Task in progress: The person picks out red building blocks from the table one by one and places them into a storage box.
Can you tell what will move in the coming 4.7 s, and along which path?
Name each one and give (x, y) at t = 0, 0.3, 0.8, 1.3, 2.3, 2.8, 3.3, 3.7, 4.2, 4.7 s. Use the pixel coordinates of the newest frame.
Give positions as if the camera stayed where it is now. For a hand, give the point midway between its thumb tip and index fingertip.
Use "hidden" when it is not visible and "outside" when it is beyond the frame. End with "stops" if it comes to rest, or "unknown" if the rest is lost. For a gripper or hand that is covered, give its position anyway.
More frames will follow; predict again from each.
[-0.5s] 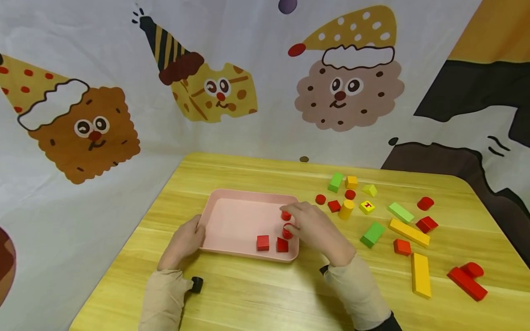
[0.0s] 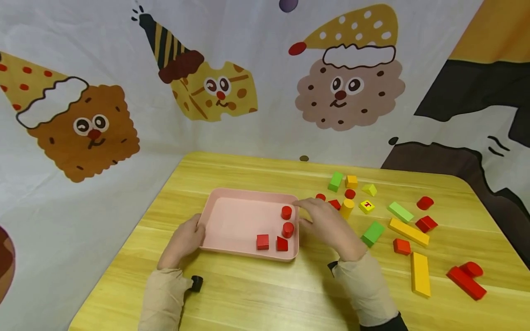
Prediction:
red cube block: (335, 204) (335, 204) hidden hidden hidden (331, 211) (332, 215) (331, 216) (330, 215) (327, 212)
yellow cylinder block: (346, 209) (346, 209) (348, 205) (351, 204) (353, 204) stops
right hand: (297, 215) (303, 214) (313, 211) (321, 210) (328, 212) (330, 214) (333, 218) (331, 220) (329, 219) (324, 216)

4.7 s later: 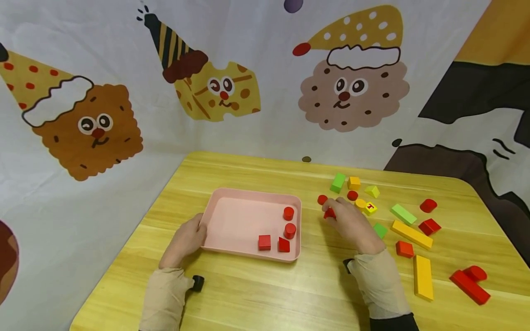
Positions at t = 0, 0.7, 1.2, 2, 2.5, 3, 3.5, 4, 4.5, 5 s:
red cube block: (330, 213) (318, 214) (315, 213) (300, 211) (287, 218) (278, 223) (275, 228) stops
right hand: (327, 218) (316, 218) (313, 217) (298, 216) (286, 221) (277, 227) stops

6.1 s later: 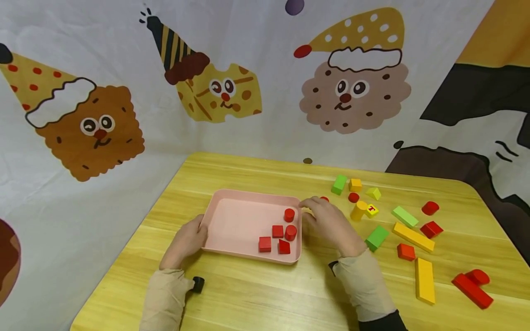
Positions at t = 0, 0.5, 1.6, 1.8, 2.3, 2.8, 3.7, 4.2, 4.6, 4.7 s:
short red cylinder block: (325, 199) (325, 199) (325, 199) (325, 199) (325, 199) (325, 199) (323, 202) (324, 204) (326, 209) (326, 209)
right hand: (303, 213) (308, 212) (316, 212) (317, 212) (319, 211) (323, 209) (321, 206) (322, 207) (324, 213) (324, 213)

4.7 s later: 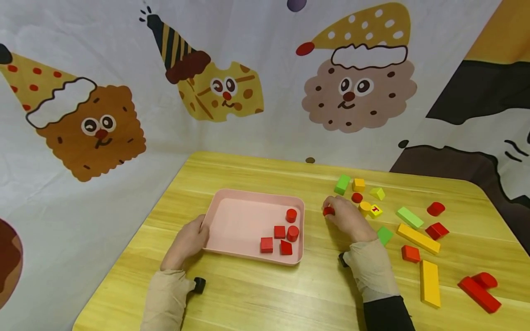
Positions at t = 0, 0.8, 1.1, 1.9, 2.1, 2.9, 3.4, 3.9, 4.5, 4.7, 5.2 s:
short red cylinder block: (329, 211) (327, 210) (322, 207) (301, 209) (298, 210) (280, 218) (273, 222) (269, 229) stops
right hand: (327, 213) (326, 212) (321, 209) (299, 213) (296, 214) (280, 222) (274, 227) (270, 233) stops

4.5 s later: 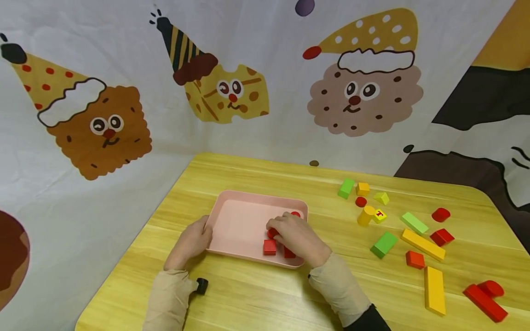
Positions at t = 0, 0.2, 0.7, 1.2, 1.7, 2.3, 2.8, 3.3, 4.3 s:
right hand: (274, 238) (275, 238) (275, 237) (276, 234) (281, 229) (292, 223) (302, 216) (328, 208) (389, 222)

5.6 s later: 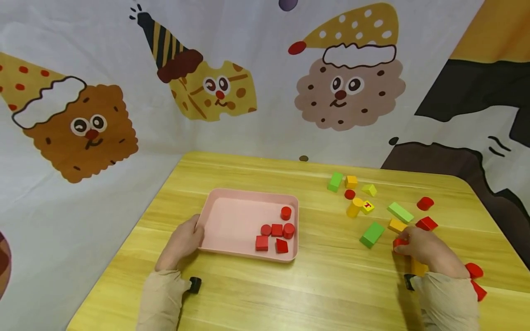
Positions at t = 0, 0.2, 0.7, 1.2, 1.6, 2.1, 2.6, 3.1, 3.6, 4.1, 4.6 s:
orange-red cube block: (399, 245) (397, 242) (396, 239) (393, 233) (388, 228) (379, 224) (362, 217) (330, 224) (310, 223) (294, 219) (277, 215)
right hand: (400, 246) (399, 246) (397, 241) (393, 237) (388, 231) (378, 227) (361, 219) (330, 225) (309, 226) (293, 223) (277, 219)

